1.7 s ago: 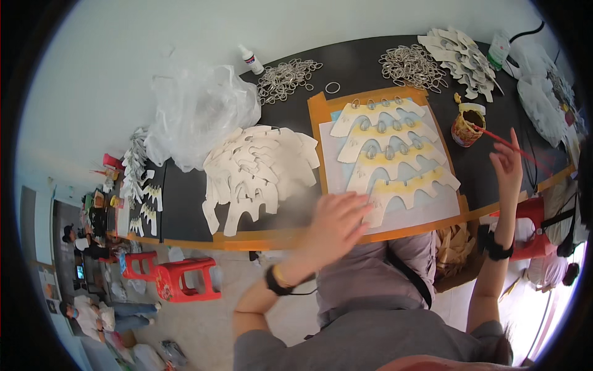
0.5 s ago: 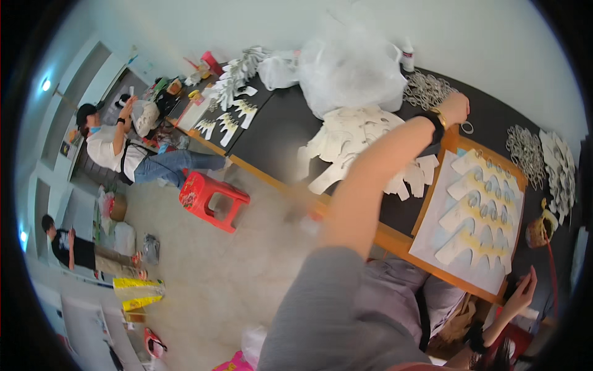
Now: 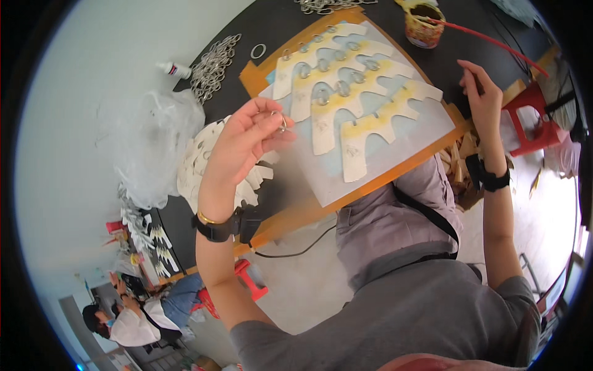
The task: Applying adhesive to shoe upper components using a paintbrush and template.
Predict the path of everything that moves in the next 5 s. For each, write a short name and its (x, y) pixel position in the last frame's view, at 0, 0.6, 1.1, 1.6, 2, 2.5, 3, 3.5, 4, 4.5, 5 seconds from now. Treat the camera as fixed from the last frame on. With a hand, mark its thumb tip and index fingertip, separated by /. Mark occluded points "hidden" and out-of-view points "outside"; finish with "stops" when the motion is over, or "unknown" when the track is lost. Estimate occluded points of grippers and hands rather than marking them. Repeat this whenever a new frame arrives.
oval metal ring: (279, 122) (388, 98) (400, 89) stops
oval metal ring: hidden hidden hidden hidden hidden hidden hidden hidden hidden (373, 87) (381, 106)
left hand: (277, 117)/(287, 105) (383, 92)/(380, 88) (395, 84)/(391, 82) (392, 89)/(394, 83) (391, 88)/(394, 82) (317, 14)/(315, 10) (341, 7)/outside (215, 77)/(211, 79) (213, 90)/(209, 85) (368, 81)/(364, 79) (380, 101)/(376, 98)
right hand: (466, 72)/(460, 62) (424, 125)/(421, 109) (421, 125)/(420, 110) (422, 126)/(420, 105) (425, 125)/(422, 101) (429, 126)/(424, 105) (431, 125)/(424, 108) (439, 124)/(430, 112) (411, 147)/(401, 135) (410, 148)/(404, 133) (408, 151)/(405, 134)

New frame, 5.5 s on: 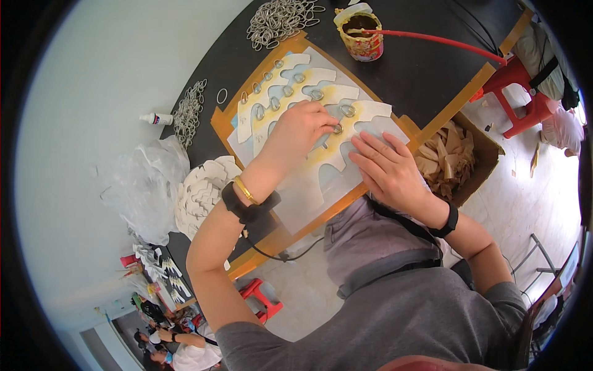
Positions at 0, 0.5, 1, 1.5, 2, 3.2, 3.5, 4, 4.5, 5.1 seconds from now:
left hand: (331, 131)/(334, 122) (327, 134)/(336, 122) (326, 132)/(335, 123) (324, 133)/(341, 124) (323, 130)/(338, 120) (318, 28)/(318, 21) (319, 29)/(318, 27) (313, 23)/(313, 19) outside outside

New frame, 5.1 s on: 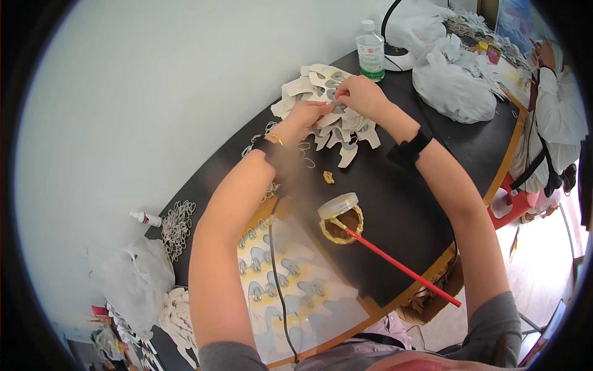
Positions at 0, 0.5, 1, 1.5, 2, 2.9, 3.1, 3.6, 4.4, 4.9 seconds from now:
left hand: (332, 107)/(330, 110) (317, 113)/(321, 115) (322, 114)/(324, 116) (325, 111)/(326, 116) (322, 111)/(324, 114) (325, 114)/(324, 120) (327, 113)/(326, 119) (289, 122)/(273, 135) (258, 197)/(258, 191) (259, 186)/(261, 178)
right hand: (340, 98)/(338, 98) (336, 108)/(331, 99) (328, 113)/(331, 111) (329, 110)/(333, 110) (327, 111)/(332, 106) (359, 71)/(357, 67) (342, 86)/(345, 77) (336, 89)/(338, 65) (379, 361)/(366, 367) (321, 336)/(308, 335)

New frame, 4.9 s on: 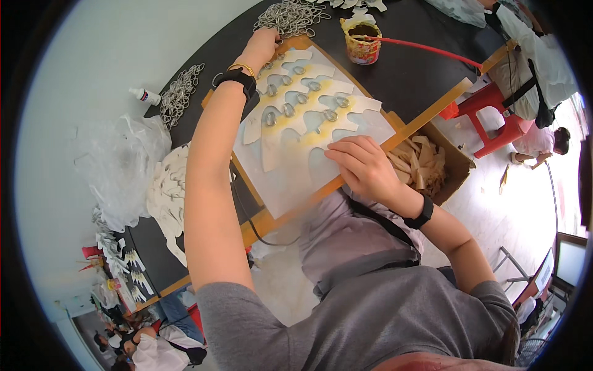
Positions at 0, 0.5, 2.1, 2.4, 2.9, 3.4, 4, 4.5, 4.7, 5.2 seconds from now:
oval metal ring: hidden (288, 49) (317, 129) stops
left hand: (273, 44)/(275, 38) (281, 54)/(275, 50) (309, 134)/(315, 127) (306, 132)/(313, 127) (301, 126)/(310, 120) (311, 127)/(308, 123) (311, 124)/(307, 121) (307, 124)/(307, 121) (306, 121)/(306, 117) (309, 38)/(308, 32)
right hand: (346, 163)/(333, 154) (343, 169)/(334, 154) (343, 172)/(333, 155) (343, 172)/(333, 155) (343, 172)/(333, 155) (342, 172)/(332, 155) (342, 172)/(332, 156) (340, 167)/(331, 155) (340, 169)/(331, 154) (341, 175)/(333, 161)

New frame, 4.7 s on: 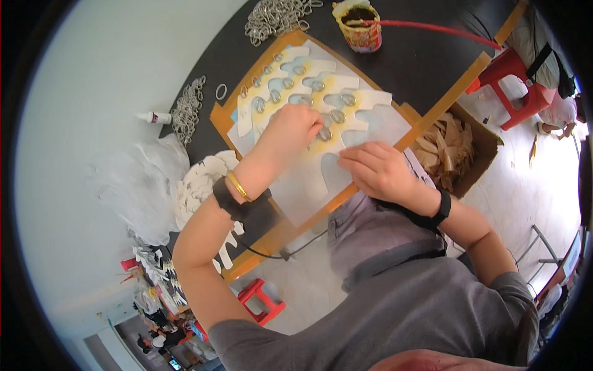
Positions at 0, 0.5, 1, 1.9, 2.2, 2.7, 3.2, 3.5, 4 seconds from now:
oval metal ring: hidden hidden (313, 33) (308, 146) (308, 144) (310, 143) (305, 147) stops
left hand: (318, 125)/(318, 120) (308, 32)/(305, 25) (308, 35)/(297, 30) (308, 139)/(305, 134) (308, 150)/(307, 134) (309, 151)/(308, 135) (273, 161)/(275, 140) (288, 244)/(286, 227) (310, 244)/(310, 232)
right hand: (359, 173)/(346, 160) (360, 179)/(349, 167) (359, 179)/(347, 165) (338, 202)/(324, 188) (339, 202)/(324, 188) (337, 201)/(325, 189) (327, 196)/(317, 190) (358, 220)/(344, 227) (376, 176)/(364, 181)

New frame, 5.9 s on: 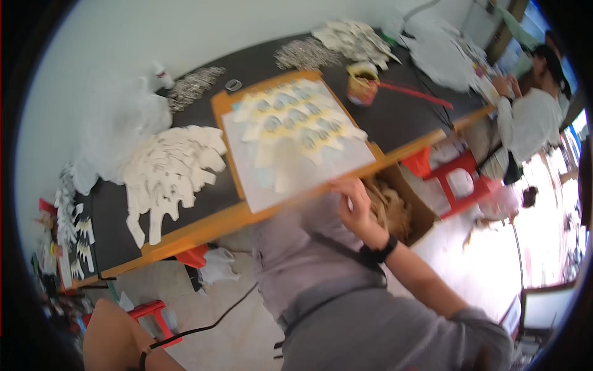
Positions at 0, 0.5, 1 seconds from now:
left hand: (97, 333)/(88, 323) outside (290, 197)/(294, 175)
right hand: (345, 192)/(337, 188) (338, 198)/(331, 194) (339, 206)/(333, 199)

